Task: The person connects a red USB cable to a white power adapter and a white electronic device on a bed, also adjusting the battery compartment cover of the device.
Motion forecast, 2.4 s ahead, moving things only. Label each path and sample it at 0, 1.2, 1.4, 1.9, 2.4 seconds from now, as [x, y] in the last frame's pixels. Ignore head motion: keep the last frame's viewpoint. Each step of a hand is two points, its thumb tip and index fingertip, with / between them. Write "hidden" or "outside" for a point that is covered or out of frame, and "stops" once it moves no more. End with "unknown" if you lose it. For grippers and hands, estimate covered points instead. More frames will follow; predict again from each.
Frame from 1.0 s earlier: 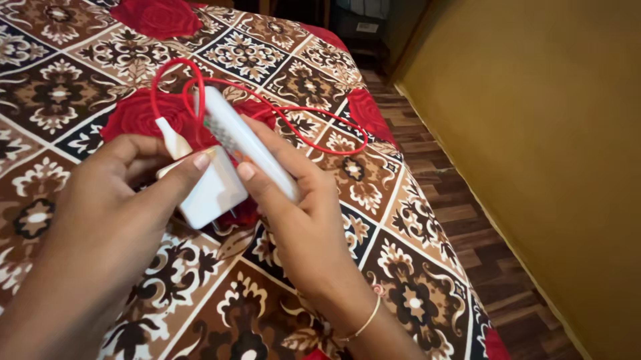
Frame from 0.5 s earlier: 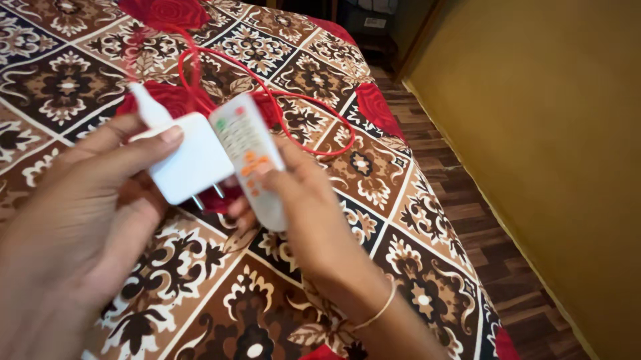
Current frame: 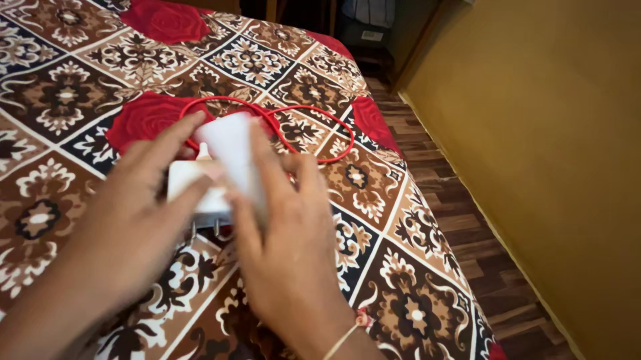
white power adapter: [195, 190] [146, 170] [130, 201] [161, 232] [199, 78]
white remote control: [235, 160] [244, 193] [229, 158] [227, 154] outside
red USB cable: [265, 113] [235, 117] [218, 110] [224, 131] [250, 38]
left hand: [216, 181]/[196, 125] [188, 189]/[153, 145] [191, 208]/[141, 163] [187, 254]/[175, 188] [234, 109]/[197, 30]
right hand: [239, 198]/[262, 130] [237, 214]/[260, 169] [213, 187]/[234, 134] [233, 184]/[238, 130] outside

